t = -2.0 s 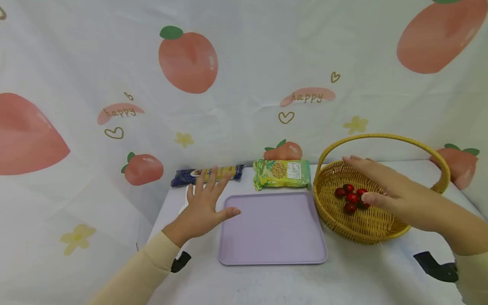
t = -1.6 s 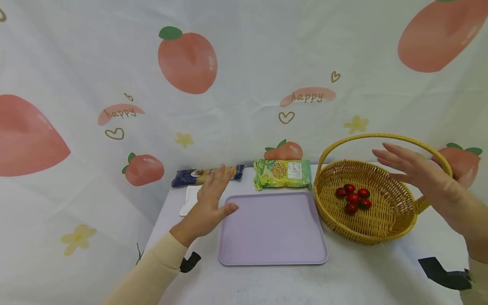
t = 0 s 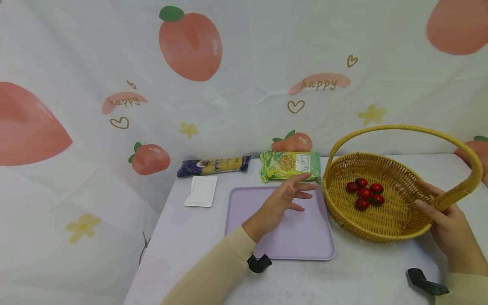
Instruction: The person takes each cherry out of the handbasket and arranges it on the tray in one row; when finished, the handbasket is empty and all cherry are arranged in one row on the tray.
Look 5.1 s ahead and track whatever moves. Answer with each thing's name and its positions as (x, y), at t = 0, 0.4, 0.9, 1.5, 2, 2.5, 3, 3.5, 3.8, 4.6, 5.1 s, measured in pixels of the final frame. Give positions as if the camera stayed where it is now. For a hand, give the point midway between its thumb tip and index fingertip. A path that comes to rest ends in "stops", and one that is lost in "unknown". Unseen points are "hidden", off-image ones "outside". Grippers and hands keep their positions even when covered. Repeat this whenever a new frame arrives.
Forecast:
red cherry: (352, 187) (352, 187) (352, 187) (352, 187) (356, 183) (361, 178) (365, 174) (371, 180) (355, 187) (311, 199) (312, 208)
left hand: (302, 180) (339, 171) (362, 161) (359, 169) unknown

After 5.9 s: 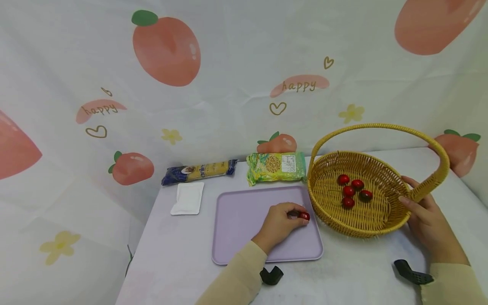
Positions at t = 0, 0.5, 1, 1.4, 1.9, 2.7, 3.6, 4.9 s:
red cherry: (348, 202) (348, 202) (348, 202) (348, 202) (348, 202) (348, 202) (348, 202) (355, 212)
left hand: (307, 219) (308, 220) (309, 220) (309, 216) (294, 194) (332, 168) (362, 191) (362, 217)

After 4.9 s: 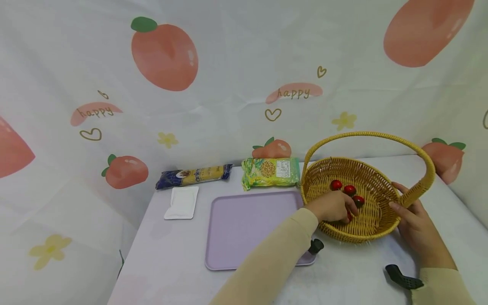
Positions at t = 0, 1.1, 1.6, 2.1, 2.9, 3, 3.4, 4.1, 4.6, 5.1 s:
red cherry: (347, 217) (351, 188) (337, 190) (299, 196) (280, 213) (282, 217) (285, 222) stops
left hand: (354, 222) (357, 191) (341, 190) (305, 197) (283, 215) (285, 218) (288, 224) stops

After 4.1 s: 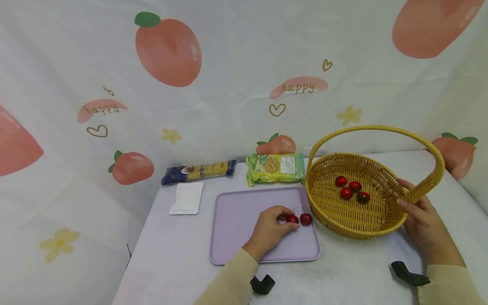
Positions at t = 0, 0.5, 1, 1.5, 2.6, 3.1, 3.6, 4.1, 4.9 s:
left hand: (296, 223) (296, 221) (296, 221) (295, 221) (283, 203) (283, 194) (309, 176) (341, 167) (359, 177)

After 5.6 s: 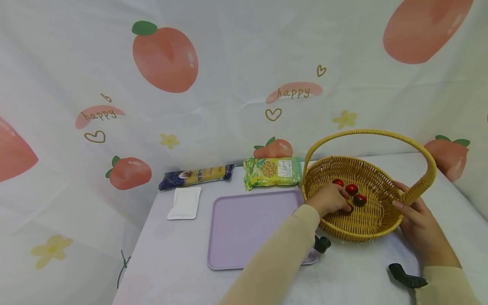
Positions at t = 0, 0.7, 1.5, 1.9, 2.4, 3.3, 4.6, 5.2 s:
red cherry: (347, 208) (350, 190) (346, 183) (339, 189) (321, 201) (283, 210) (279, 224) (279, 223)
left hand: (351, 207) (357, 194) (351, 184) (344, 190) (325, 201) (286, 210) (282, 225) (281, 224)

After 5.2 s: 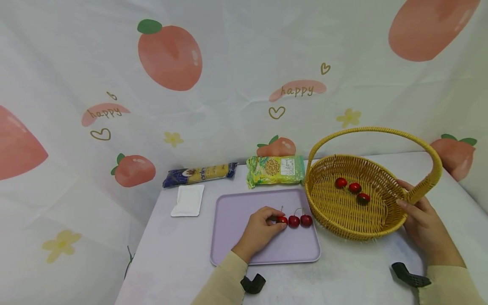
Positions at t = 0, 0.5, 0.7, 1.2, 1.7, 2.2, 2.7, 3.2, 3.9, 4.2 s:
left hand: (284, 222) (281, 214) (275, 207) (272, 198) (293, 189) (318, 179) (337, 165) (342, 154) (346, 160) (348, 163)

